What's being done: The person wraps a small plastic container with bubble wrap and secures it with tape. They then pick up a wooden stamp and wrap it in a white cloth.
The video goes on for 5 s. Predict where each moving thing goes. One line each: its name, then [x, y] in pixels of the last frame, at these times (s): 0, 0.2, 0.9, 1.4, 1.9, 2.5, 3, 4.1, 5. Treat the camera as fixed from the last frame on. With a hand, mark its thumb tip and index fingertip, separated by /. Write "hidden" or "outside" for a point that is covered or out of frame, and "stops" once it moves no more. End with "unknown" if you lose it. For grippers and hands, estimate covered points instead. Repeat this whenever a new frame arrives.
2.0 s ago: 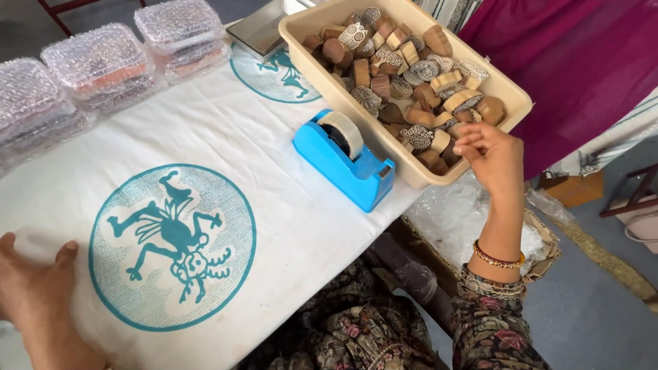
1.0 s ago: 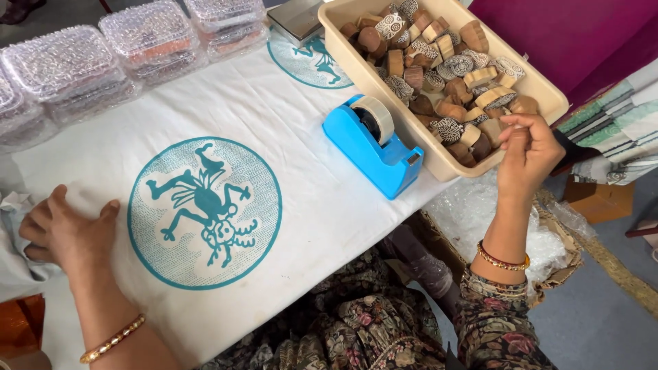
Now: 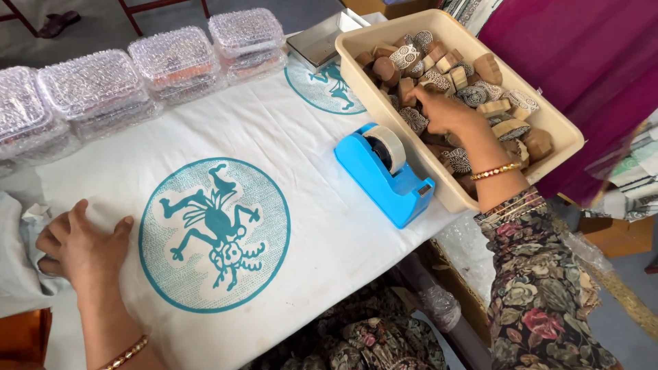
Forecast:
white cloth: [18, 249] [18, 249] [18, 249] [18, 249] [18, 249] [18, 249] [18, 249] [150, 179] [211, 180]
wooden stamp with flower carving: hidden hidden hidden [304, 89] [199, 205] [182, 200] [181, 201] hidden hidden
round dark wooden stamp with fine carving: hidden hidden hidden [318, 63] [266, 122] [223, 170] [220, 180] hidden hidden
left hand: [133, 225]/[81, 209] [133, 224]/[83, 208] [133, 216]/[95, 200] [135, 215]/[96, 199] [167, 200]/[152, 189] [206, 216]/[174, 185] [204, 224]/[174, 181] [155, 194]/[127, 174] [234, 201]/[168, 145]
right hand: [436, 123]/[409, 99] [433, 124]/[418, 104] [419, 128]/[412, 111] [319, 87]/[310, 58] [191, 185]/[197, 181] [236, 203]/[200, 164] [234, 198]/[209, 170] [169, 222]/[113, 181] [234, 185]/[208, 178]

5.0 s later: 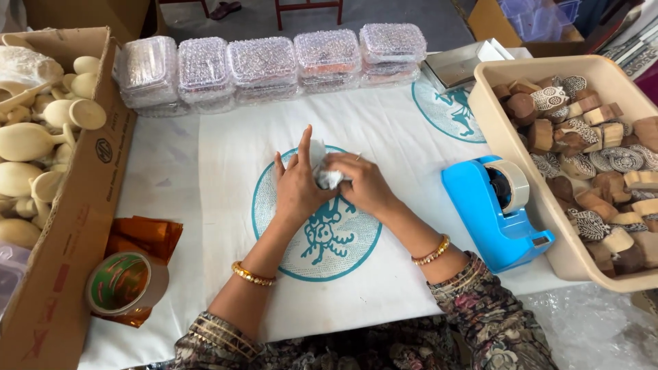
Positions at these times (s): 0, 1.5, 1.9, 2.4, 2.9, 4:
white cloth: [325, 168] [347, 129] [336, 150] [338, 150] [328, 153] [330, 148]
round dark wooden stamp with fine carving: hidden [345, 170] [325, 161] [325, 158] [314, 162] [323, 171]
left hand: [337, 192]/[305, 128] [358, 194]/[336, 140] [337, 174]/[318, 136] [325, 162]/[323, 146] [317, 159]/[313, 146] [332, 180]/[327, 146]
right hand: [344, 178]/[326, 165] [354, 157]/[363, 126] [339, 167]/[336, 142] [340, 168]/[338, 143] [337, 174]/[331, 156] [341, 172]/[334, 154]

